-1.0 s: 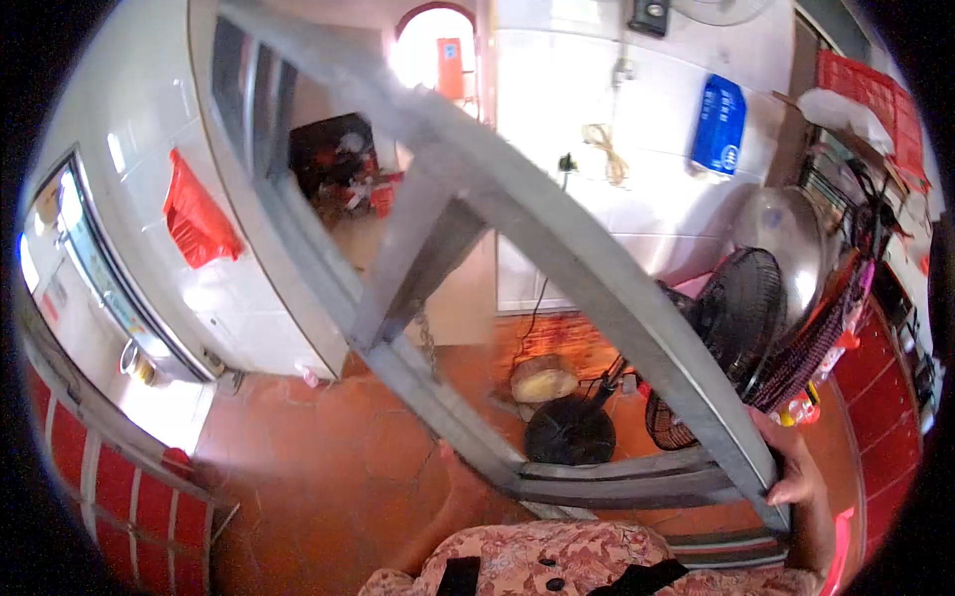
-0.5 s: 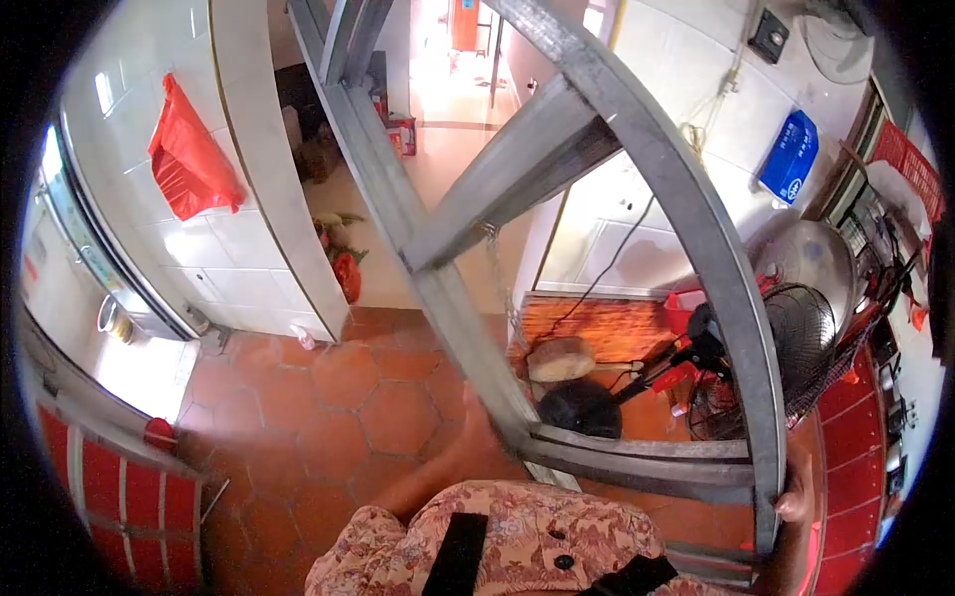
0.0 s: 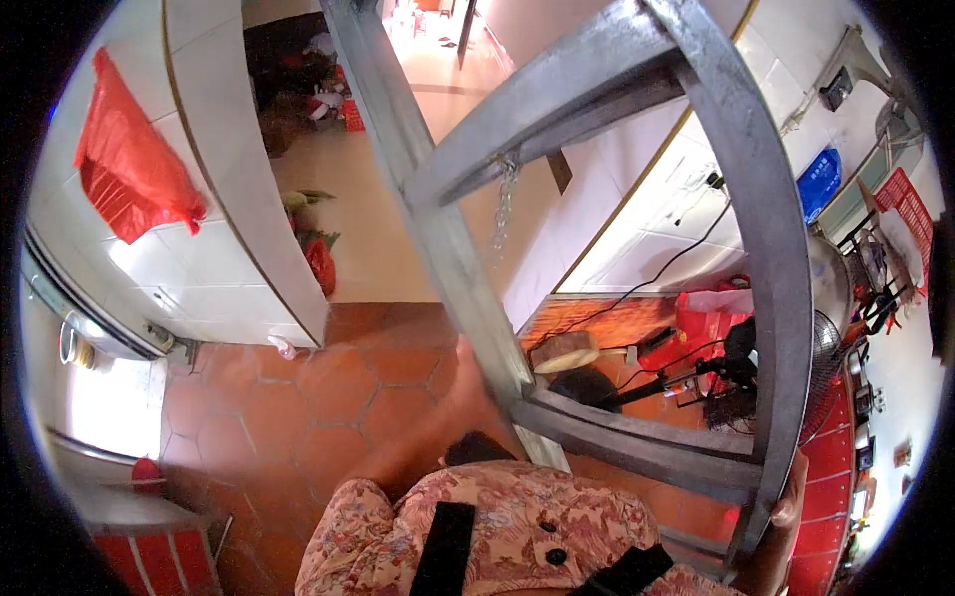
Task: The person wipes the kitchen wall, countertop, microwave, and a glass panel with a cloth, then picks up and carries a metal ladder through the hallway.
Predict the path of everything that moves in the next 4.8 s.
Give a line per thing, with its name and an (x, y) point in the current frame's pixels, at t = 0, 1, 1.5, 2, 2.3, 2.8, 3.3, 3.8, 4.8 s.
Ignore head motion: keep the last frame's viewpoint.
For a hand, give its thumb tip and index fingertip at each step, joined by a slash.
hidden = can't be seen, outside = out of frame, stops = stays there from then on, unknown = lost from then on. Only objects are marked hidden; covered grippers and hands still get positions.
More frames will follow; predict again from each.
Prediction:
metal ladder: (597, 253) (465, 60) (462, 65) (448, 64) (442, 61) (434, 45) (430, 35) (432, 25) (434, 16)
left hand: (462, 321)/(514, 334) (415, 130)/(436, 137) (422, 111)/(442, 121) (422, 98)/(438, 107) (416, 93)/(431, 100) (415, 76)/(427, 80) (413, 58)/(423, 61) (418, 44)/(427, 46) (423, 34)/(429, 36)
right hand: (771, 515)/(777, 424) (537, 90)/(576, 113) (505, 74)/(528, 92) (460, 54)/(481, 67) (441, 50)/(459, 61) (430, 32)/(446, 41) (423, 23)/(437, 30) (428, 15)/(440, 22) (427, 12)/(436, 17)

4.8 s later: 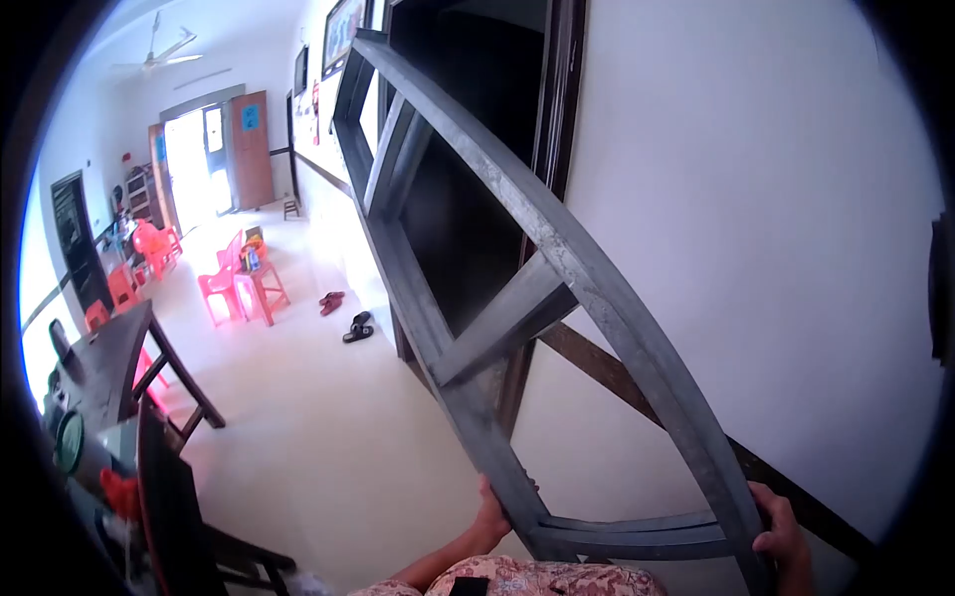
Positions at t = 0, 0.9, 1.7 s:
metal ladder: (522, 343) (479, 259) (477, 234)
left hand: (477, 470)/(522, 471) (424, 338)/(455, 350) (426, 307)/(451, 324)
right hand: (756, 545)/(739, 482) (519, 425)/(572, 400) (416, 356)/(484, 360)

